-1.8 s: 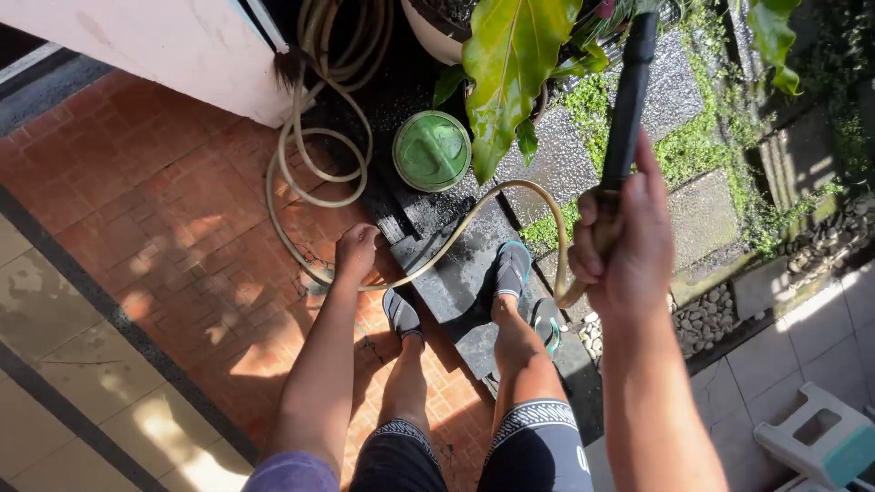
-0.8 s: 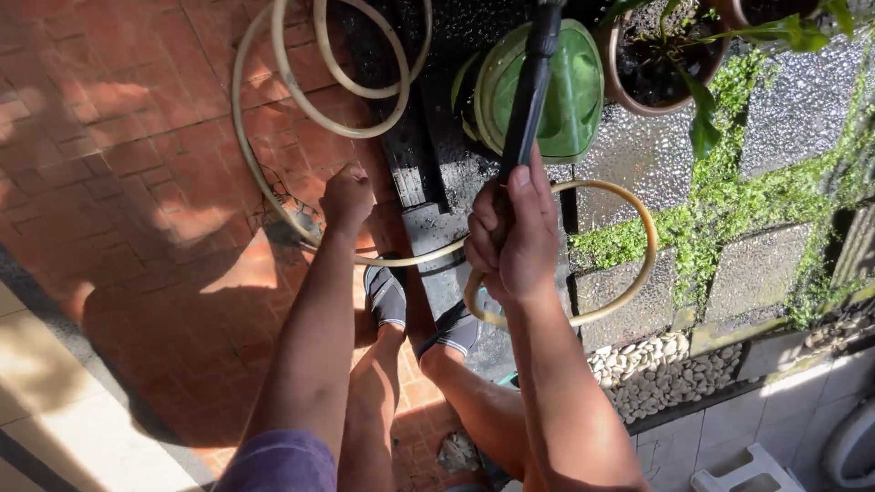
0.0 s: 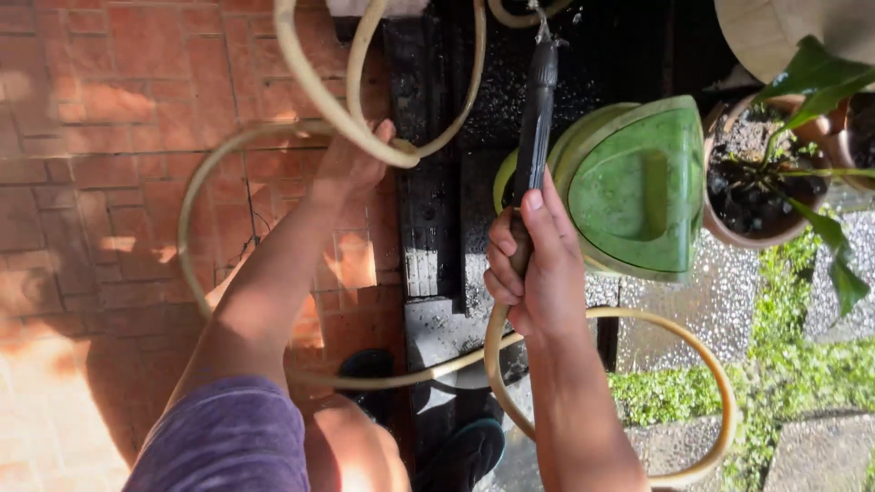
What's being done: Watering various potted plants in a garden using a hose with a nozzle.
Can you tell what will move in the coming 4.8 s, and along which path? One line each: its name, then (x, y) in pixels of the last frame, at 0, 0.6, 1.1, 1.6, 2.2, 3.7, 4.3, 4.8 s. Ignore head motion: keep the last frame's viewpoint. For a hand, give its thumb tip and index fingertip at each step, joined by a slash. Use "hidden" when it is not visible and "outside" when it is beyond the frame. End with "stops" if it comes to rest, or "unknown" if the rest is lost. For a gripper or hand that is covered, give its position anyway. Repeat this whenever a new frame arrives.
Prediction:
beige garden hose with black nozzle: (530, 171) (523, 147) (557, 136) (564, 136) (593, 133) (729, 168) (773, 180) outside
left hand: (389, 139)/(395, 124) (240, 223)/(213, 227) (231, 269)/(206, 270) (321, 192)/(319, 210) (348, 25)/outside outside (88, 306)/(122, 303) (340, 360)/(330, 358)
right hand: (534, 195)/(536, 151) (520, 182)/(522, 133) (568, 179)/(558, 122) (566, 174)/(560, 121) (593, 170)/(583, 128) (741, 214)/(722, 141) outside outside

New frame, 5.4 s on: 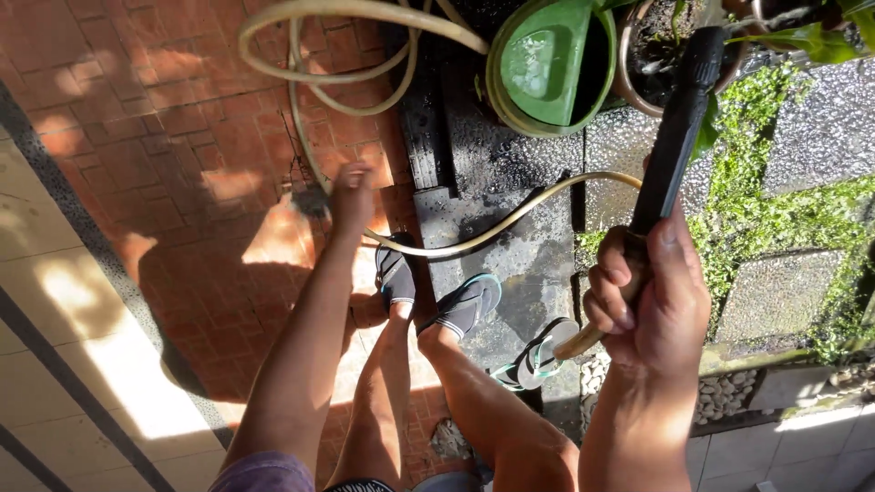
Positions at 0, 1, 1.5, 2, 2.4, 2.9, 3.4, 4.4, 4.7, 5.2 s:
beige garden hose with black nozzle: (664, 171) (679, 184) (566, 234) (545, 222) (513, 182) (652, 158) (600, 130) (625, 133) (647, 143) outside
small green lidded bin: (550, 66) (441, 132) (295, 325) (318, 349) stops
left hand: (375, 170)/(370, 169) (398, 191)/(388, 188) (301, 364)/(293, 366) (317, 418)/(327, 415) (391, 203)/(393, 198) (379, 78)/(372, 78) (560, 130)/(565, 146) (381, 64)/(375, 69) (224, 217)/(238, 242) (217, 454)/(218, 472)
right hand: (661, 227)/(651, 169) (681, 230)/(669, 167) (622, 143)/(601, 157) (591, 146)/(593, 165) (503, 209)/(523, 181) (653, 180)/(665, 155) (564, 145)/(577, 123) (588, 133)/(581, 147) (615, 147)/(597, 132) outside/(864, 276)

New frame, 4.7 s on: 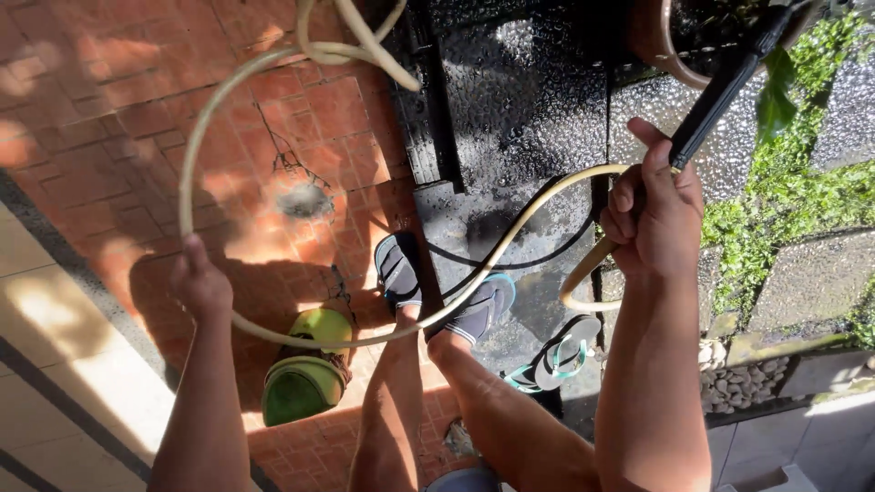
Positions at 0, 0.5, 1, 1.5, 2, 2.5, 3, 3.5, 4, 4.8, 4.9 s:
beige garden hose with black nozzle: (694, 134) outside hidden hidden outside hidden hidden hidden hidden hidden hidden
left hand: (188, 238)/(210, 262) outside outside outside outside outside outside outside unknown
right hand: (660, 146)/(634, 125) outside unknown

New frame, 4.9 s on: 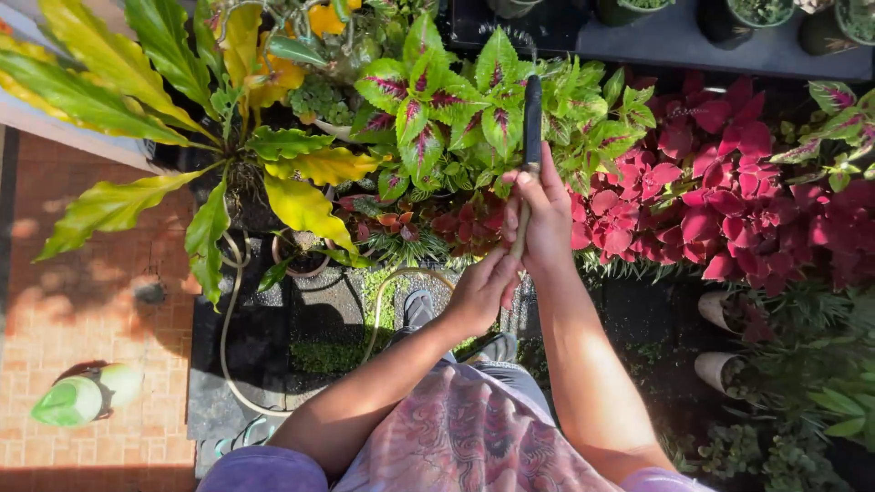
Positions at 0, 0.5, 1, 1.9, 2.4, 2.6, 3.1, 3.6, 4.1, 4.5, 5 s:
beige garden hose with black nozzle: (532, 144) (612, 88) (716, 89) (700, 81) (619, 44) (576, 39) outside outside outside outside outside
left hand: (511, 256)/(522, 278) (603, 210)/(606, 241) (700, 207)/(698, 242) (677, 198)/(679, 235) (585, 182)/(567, 218) (557, 130)/(577, 156) outside/(517, 7) outside outside outside outside
right hand: (522, 178)/(540, 141) (607, 125)/(616, 85) (707, 121)/(704, 89) (704, 111)/(692, 77) (631, 36)/(623, 12) (576, 33)/(581, 0) (531, 21)/outside outside outside unknown

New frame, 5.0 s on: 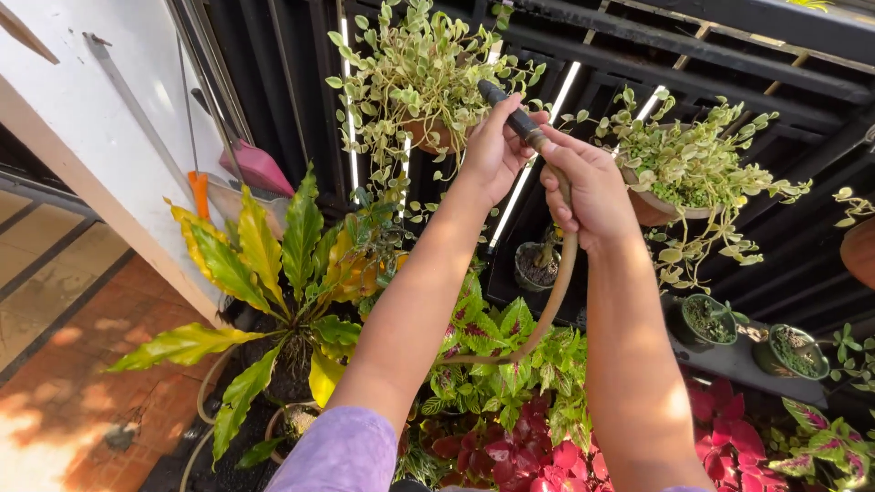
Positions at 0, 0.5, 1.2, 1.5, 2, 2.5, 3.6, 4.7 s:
beige garden hose with black nozzle: (526, 130) (526, 128) (539, 119) (526, 119) (533, 101) (548, 109) (563, 100) (560, 88)
left hand: (520, 91)/(521, 109) (515, 93)/(522, 110) (515, 97)/(532, 117) (522, 104)/(533, 122) (523, 96)/(538, 110) (544, 106)/(549, 112) (561, 111)/(569, 108) (567, 113)/(569, 95)
right hand: (548, 147)/(538, 124) (546, 148)/(539, 129) (559, 141)/(554, 121) (551, 139)/(544, 122) (558, 116)/(548, 101) (573, 127)/(562, 108) (583, 114)/(573, 99) (579, 103)/(571, 88)

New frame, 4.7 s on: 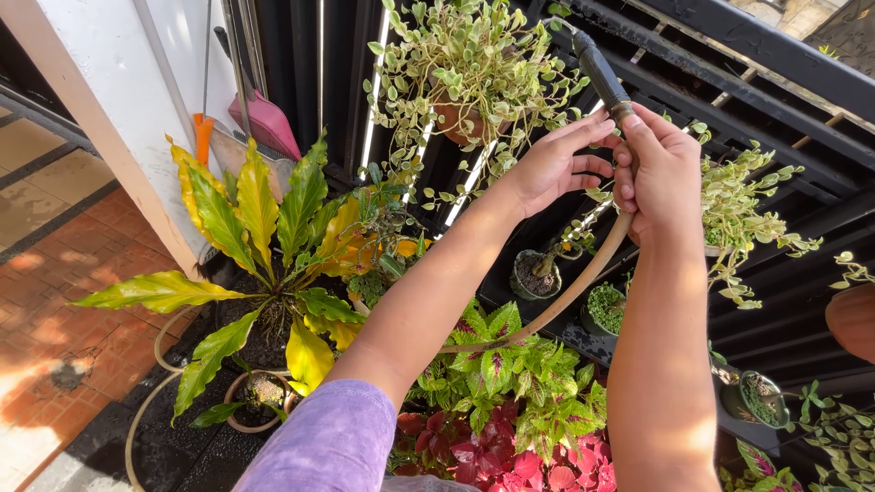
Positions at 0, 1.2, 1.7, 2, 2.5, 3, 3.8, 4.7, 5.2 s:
beige garden hose with black nozzle: (614, 98) (607, 104) (622, 112) (615, 108) (606, 100) (602, 95) (623, 175) (576, 351) (568, 359)
left hand: (614, 126)/(614, 109) (593, 110)/(606, 108) (603, 127)/(617, 117) (594, 130)/(606, 118) (583, 128)/(600, 106) (596, 145)/(599, 101) (606, 199)/(612, 182) (554, 386)/(563, 397) (561, 374)/(565, 377)
right hand: (632, 118)/(623, 101) (623, 130)/(613, 104) (637, 137)/(627, 109) (630, 132)/(619, 106) (618, 120)/(604, 99) (614, 120)/(604, 91) (637, 204)/(633, 180) (585, 383)/(582, 362) (577, 391)/(571, 371)

